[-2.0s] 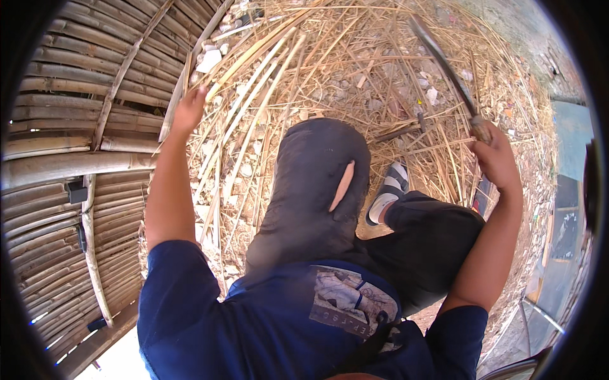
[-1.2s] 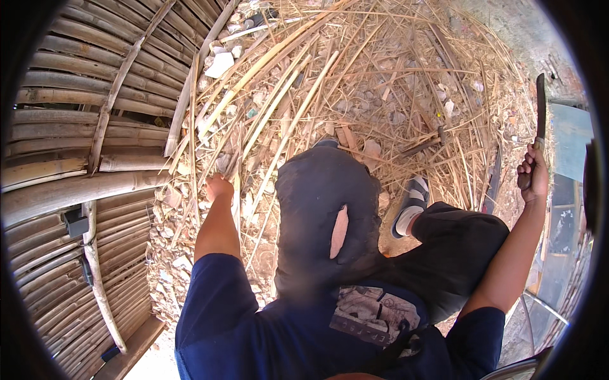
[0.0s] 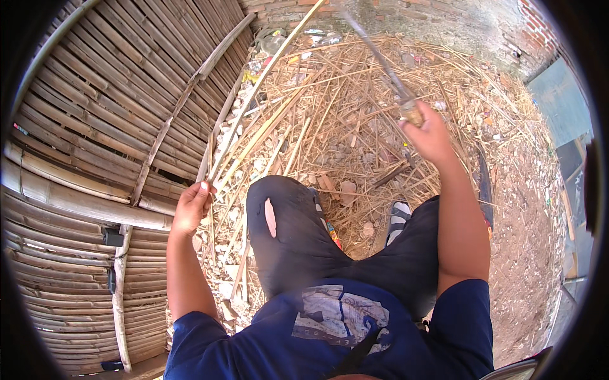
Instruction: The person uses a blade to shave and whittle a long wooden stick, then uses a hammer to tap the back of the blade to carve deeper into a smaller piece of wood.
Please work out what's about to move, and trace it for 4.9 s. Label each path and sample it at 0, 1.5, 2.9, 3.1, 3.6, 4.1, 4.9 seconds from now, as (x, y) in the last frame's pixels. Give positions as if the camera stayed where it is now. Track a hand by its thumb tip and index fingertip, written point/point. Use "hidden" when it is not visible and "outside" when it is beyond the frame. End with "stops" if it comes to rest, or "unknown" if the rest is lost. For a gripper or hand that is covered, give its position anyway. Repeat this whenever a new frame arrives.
machete with wooden handle: (388, 71) (327, 141) (463, 98) (469, 106) (470, 108) (460, 117) (436, 51)
long bamboo strip: (252, 93) (332, 104) (341, 145) (322, 118) (322, 102) (310, 89) (346, 83)
left hand: (204, 182)/(213, 194) (221, 209)/(218, 212) (183, 190)/(194, 186) (182, 193)/(202, 181) (258, 117)/(256, 88) (280, 69)/(279, 62) (351, 64)/(350, 59)
right hand: (402, 125)/(402, 110) (385, 150)/(381, 137) (440, 102)/(442, 100) (447, 101)/(447, 100) (452, 102)/(449, 103) (444, 118)/(444, 122) (443, 88)/(439, 80)

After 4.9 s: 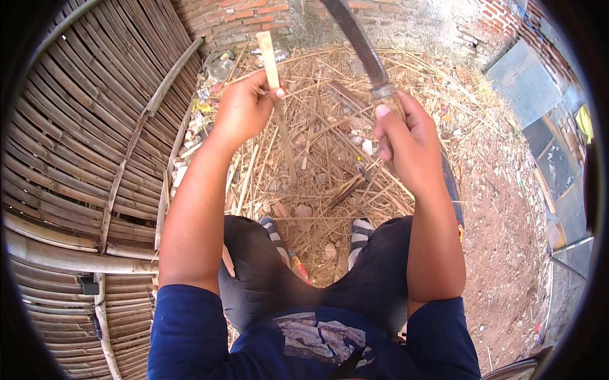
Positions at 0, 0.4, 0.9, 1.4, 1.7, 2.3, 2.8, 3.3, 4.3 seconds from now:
machete with wooden handle: (369, 65) (319, 62) (315, 67) (293, 69) (257, 77) (204, 114) (187, 127) (185, 129) (185, 136)
long bamboo strip: (280, 112) (284, 105) (284, 105) (277, 99) (260, 99) (248, 105) (239, 112) stops
left hand: (280, 93)/(279, 88) (288, 92)/(286, 86) (290, 91)/(286, 87) (274, 112)/(284, 119) (284, 126)/(297, 131) (187, 170)/(218, 173) (167, 178)/(198, 181) (164, 180)/(194, 184) (163, 201)/(193, 197)
right hand: (378, 109)/(377, 97) (340, 119)/(342, 107) (331, 125)/(339, 109) (303, 137)/(359, 76) (275, 164)/(321, 90) (238, 115)/(247, 102) (228, 114)/(237, 113) (229, 117)/(240, 117) (229, 121)/(240, 118)

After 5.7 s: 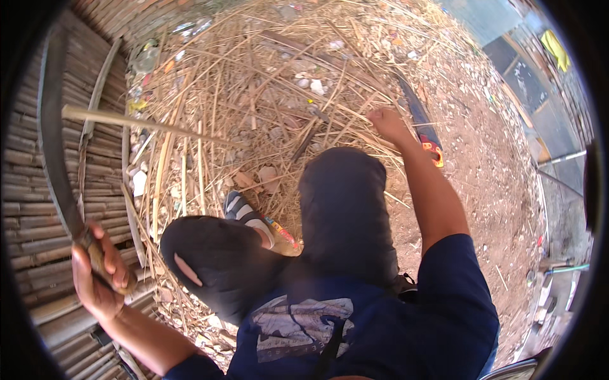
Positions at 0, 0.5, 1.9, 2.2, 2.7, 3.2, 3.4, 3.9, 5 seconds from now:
machete with wooden handle: (59, 176) (40, 191) (73, 153) (101, 132) (112, 119) (119, 124) (127, 122) (141, 124) (115, 130)
long bamboo strip: (152, 125) (156, 134) (143, 111) (157, 113) (157, 134) (160, 141) (166, 138) (176, 141) (158, 144)
hammer with dark handle: (307, 140) (307, 140) (338, 135) (361, 64) hidden outside outside outside hidden
left hand: (74, 243)/(97, 223) (63, 257)/(79, 237) (84, 238)/(109, 209) (109, 215)/(133, 192) (125, 199)/(156, 184) (129, 193)/(161, 182) (135, 192)/(166, 184) (149, 193)/(179, 182) (125, 193)/(157, 189)
right hand: (368, 118)/(373, 117) (312, 161)/(306, 149) (338, 133)/(337, 138) (373, 93)/(369, 72) unknown

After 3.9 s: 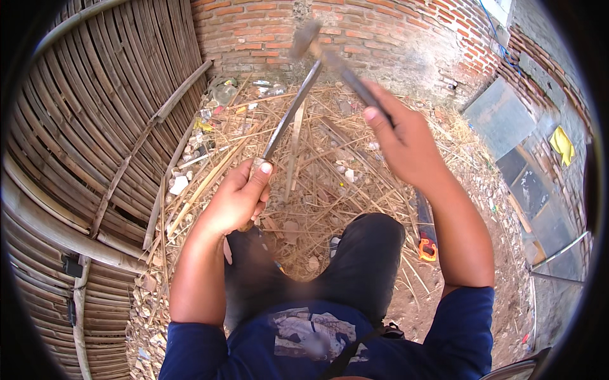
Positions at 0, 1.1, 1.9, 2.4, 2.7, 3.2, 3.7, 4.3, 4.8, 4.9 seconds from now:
machete with wooden handle: (281, 131) (261, 124) (255, 125) (257, 127) (256, 131) (254, 128) (253, 135) (249, 139) (255, 147) (255, 146)
long bamboo strip: (294, 150) (282, 146) (276, 145) (278, 146) (277, 148) (276, 148) stops
hammer with dark handle: (348, 76) (368, 58) (322, 78) (321, 78) (368, 38) (351, 44) (347, 48) (353, 56) (324, 81) (333, 76)
left hand: (270, 163)/(275, 174) (249, 157)/(258, 171) (245, 159)/(252, 172) (248, 159)/(255, 171) (246, 164)/(253, 176) (244, 164)/(250, 176) (245, 167)/(250, 179) (241, 171)/(245, 184) (247, 178)/(250, 192) (247, 178)/(250, 191)
right hand: (371, 110)/(368, 82) (376, 99)/(374, 74) (346, 102)/(347, 85) (343, 105)/(347, 94) (366, 77)/(367, 71) (358, 87)/(363, 90) (356, 83)/(363, 93) (344, 95)/(351, 101) (336, 116)/(342, 122) (339, 115)/(344, 119)

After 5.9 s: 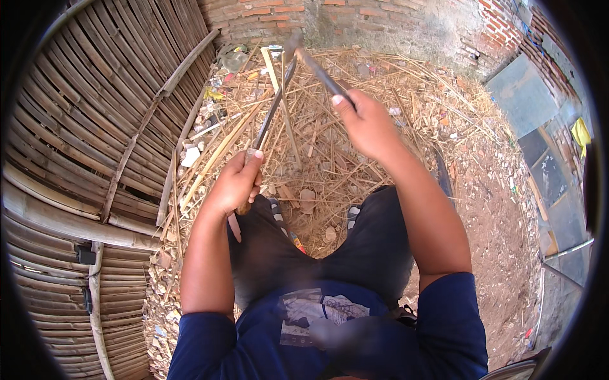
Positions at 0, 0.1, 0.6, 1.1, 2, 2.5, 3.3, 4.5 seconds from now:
machete with wooden handle: (268, 119) (266, 120) (277, 116) (287, 95) (288, 92) (279, 94) (274, 97) (263, 98)
long bamboo strip: (285, 109) (285, 109) (297, 101) (313, 93) (311, 84) (304, 87) (298, 89) (287, 91)
hammer with dark handle: (322, 75) (336, 51) (320, 97) (366, 88) (379, 79) (348, 84) (338, 82) (312, 122)
left hand: (260, 151)/(264, 164) (258, 150)/(263, 164) (271, 145)/(268, 156) (277, 131)/(252, 132) (263, 122)/(253, 106) (262, 120)/(247, 107) (256, 124)/(242, 112) (248, 126)/(234, 114)
right hand: (336, 100)/(344, 109) (344, 86)/(349, 97) (330, 120)/(334, 129) (380, 116)/(378, 112) (388, 115)/(386, 106) (368, 115)/(371, 98) (357, 109)/(357, 92) (333, 134)/(328, 117)

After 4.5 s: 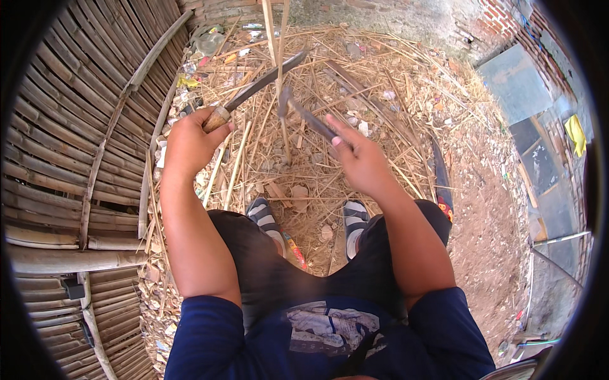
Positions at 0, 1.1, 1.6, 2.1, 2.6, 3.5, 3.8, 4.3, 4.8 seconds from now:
machete with wooden handle: (249, 91) (257, 97) (258, 96) (259, 95) (258, 97) (259, 101) (264, 107) (276, 102) (272, 102)
long bamboo strip: (280, 81) (288, 83) (287, 87) (288, 87) (286, 89) (285, 88) (287, 87) (296, 79) (290, 78)
hammer with dark handle: (314, 122) (320, 90) (332, 80) (365, 55) (370, 53) (330, 87) (397, 120) (392, 158) (333, 86)
left hand: (231, 128)/(212, 113) (239, 130)/(225, 117) (239, 129)/(224, 116) (240, 128)/(227, 120) (240, 130)/(227, 120) (241, 132)/(227, 123) (251, 144)/(242, 127) (255, 127)/(258, 143) (251, 123)/(250, 144)
right hand: (340, 137)/(334, 115) (339, 116)/(332, 94) (352, 113)/(347, 88) (372, 102)/(370, 75) (371, 102)/(369, 72) (350, 115)/(352, 89) (410, 143)/(416, 124) (400, 176)/(404, 163) (362, 103)/(358, 91)

